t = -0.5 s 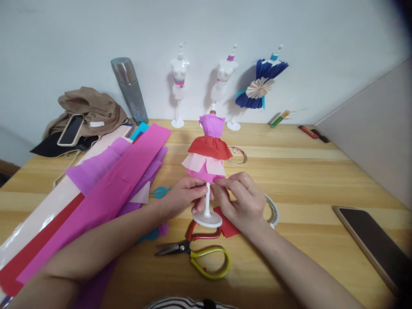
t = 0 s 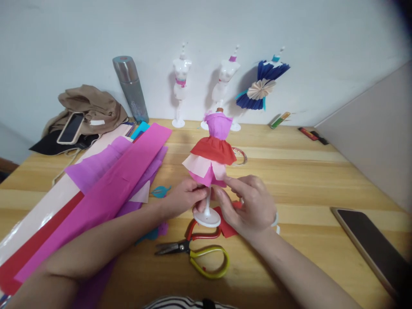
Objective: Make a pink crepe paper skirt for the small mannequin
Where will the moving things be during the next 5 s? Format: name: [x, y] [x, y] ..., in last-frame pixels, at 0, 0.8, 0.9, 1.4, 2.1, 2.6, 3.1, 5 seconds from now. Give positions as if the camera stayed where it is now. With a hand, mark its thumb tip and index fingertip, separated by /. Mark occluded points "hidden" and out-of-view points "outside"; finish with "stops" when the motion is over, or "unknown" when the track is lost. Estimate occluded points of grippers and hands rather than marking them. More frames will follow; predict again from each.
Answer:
small mannequin in purple, red and pink paper dress: [212, 163] [208, 154] [207, 153] [204, 152] [200, 151] [195, 159] [195, 166] [201, 177]
left hand: [215, 191]/[204, 204] [209, 186]/[201, 197] [204, 186]/[198, 197] unknown
right hand: [220, 184]/[220, 180] [211, 219]/[204, 226] [204, 225]/[195, 224] [211, 206]/[193, 206] [180, 236]/[190, 243] [205, 228]/[211, 237] [211, 233]/[219, 244] [216, 186]/[211, 184]

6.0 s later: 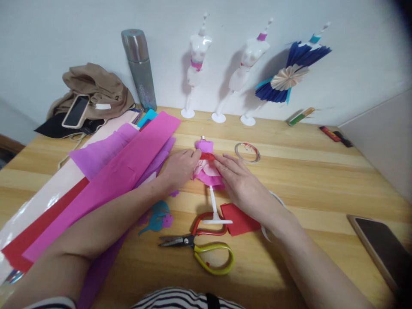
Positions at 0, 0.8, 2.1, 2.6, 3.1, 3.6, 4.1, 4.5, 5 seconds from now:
small mannequin in purple, red and pink paper dress: [208, 172] [209, 171] [213, 153] [207, 161] [217, 153] [229, 145] [217, 158] [227, 163] [242, 166]
left hand: [194, 163]/[197, 159] [193, 169]/[191, 171] [239, 155]/[241, 137] [211, 150]/[245, 126] [236, 145]/[227, 141] [230, 135]/[231, 122] [244, 148]/[234, 141] [258, 173]/[250, 152] [261, 175]/[260, 157]
right hand: [229, 178]/[209, 162] [207, 198]/[218, 207] [208, 180]/[214, 193] [202, 189]/[203, 196] [204, 185]/[209, 196] [214, 176]/[216, 187] [238, 176]/[241, 184] [258, 175]/[264, 196] [264, 171]/[258, 186]

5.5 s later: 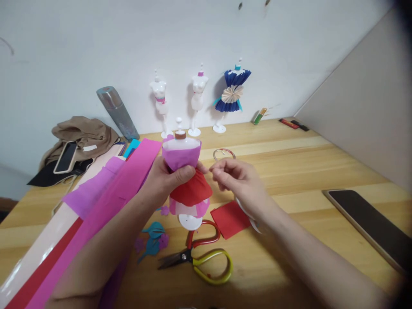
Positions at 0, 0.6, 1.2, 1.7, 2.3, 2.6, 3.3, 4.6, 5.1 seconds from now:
small mannequin in purple, red and pink paper dress: [187, 182] [183, 186] [187, 191] [187, 190] [179, 173] [194, 164] [209, 152] [209, 157] [190, 169]
left hand: [199, 167]/[203, 169] [186, 146]/[190, 159] [186, 159]/[192, 171] [184, 159]/[196, 170] [171, 142]/[176, 151] [175, 142]/[182, 146] [204, 166]/[194, 180] [211, 180]/[207, 185] unknown
right hand: [209, 171]/[212, 176] [214, 195]/[201, 182] [194, 200]/[178, 191] [193, 202]/[182, 199] [191, 215]/[197, 220] [187, 205]/[193, 207] [190, 191]/[195, 193] [195, 202]/[202, 213] [207, 209]/[190, 211]

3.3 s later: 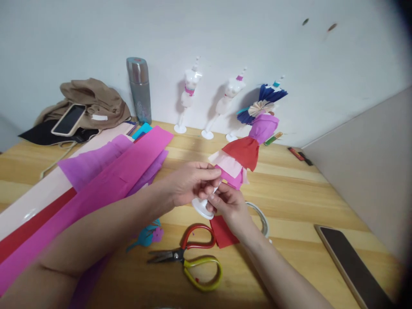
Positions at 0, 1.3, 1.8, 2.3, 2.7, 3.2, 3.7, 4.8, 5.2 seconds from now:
small mannequin in purple, red and pink paper dress: [238, 158] [234, 163] [213, 170] [196, 174] [205, 181] [210, 187] [212, 190] stops
left hand: [228, 171]/[216, 182] [232, 187]/[229, 191] unknown
right hand: [206, 192]/[205, 195] [205, 204]/[207, 216] [224, 216]/[204, 213] [208, 210]/[199, 211] [222, 195]/[218, 179] [228, 186]/[224, 181] [229, 185]/[226, 186] [226, 192]/[225, 198] [227, 194]/[224, 202]

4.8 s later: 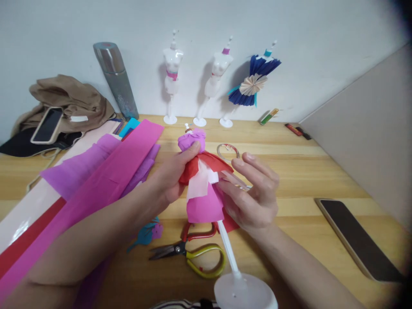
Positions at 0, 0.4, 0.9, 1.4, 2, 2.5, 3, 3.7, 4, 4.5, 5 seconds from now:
small mannequin in purple, red and pink paper dress: [205, 184] [205, 184] [204, 182] [205, 183] [207, 183] [206, 183] [208, 184] [210, 183] [206, 179] [200, 177] [194, 173]
left hand: [204, 141]/[212, 150] [205, 141]/[212, 154] [199, 139]/[209, 151] [200, 138]/[208, 147] [200, 137]/[208, 148] [200, 136]/[206, 148] [205, 137]/[211, 148] [214, 140]/[216, 148] [207, 137]/[212, 148] [198, 142]/[205, 149] [195, 144]/[198, 149]
right hand: [219, 182]/[218, 188] [220, 183]/[218, 192] [218, 184]/[218, 196] [225, 179]/[222, 179] [227, 179]/[224, 182] [227, 181]/[224, 184] [223, 183]/[229, 178] [227, 183]/[273, 154] [227, 181]/[229, 170] [225, 180]/[215, 177] [227, 197]/[216, 197]

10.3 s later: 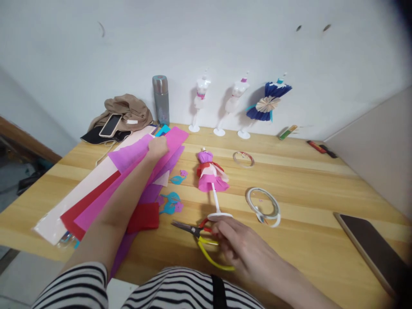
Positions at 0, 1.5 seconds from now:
scissors with red and yellow handles: [200, 233] [177, 204]
left hand: [172, 147]/[168, 142] [164, 149]/[160, 149]
right hand: [228, 241]/[209, 232] [176, 195]/[172, 198]

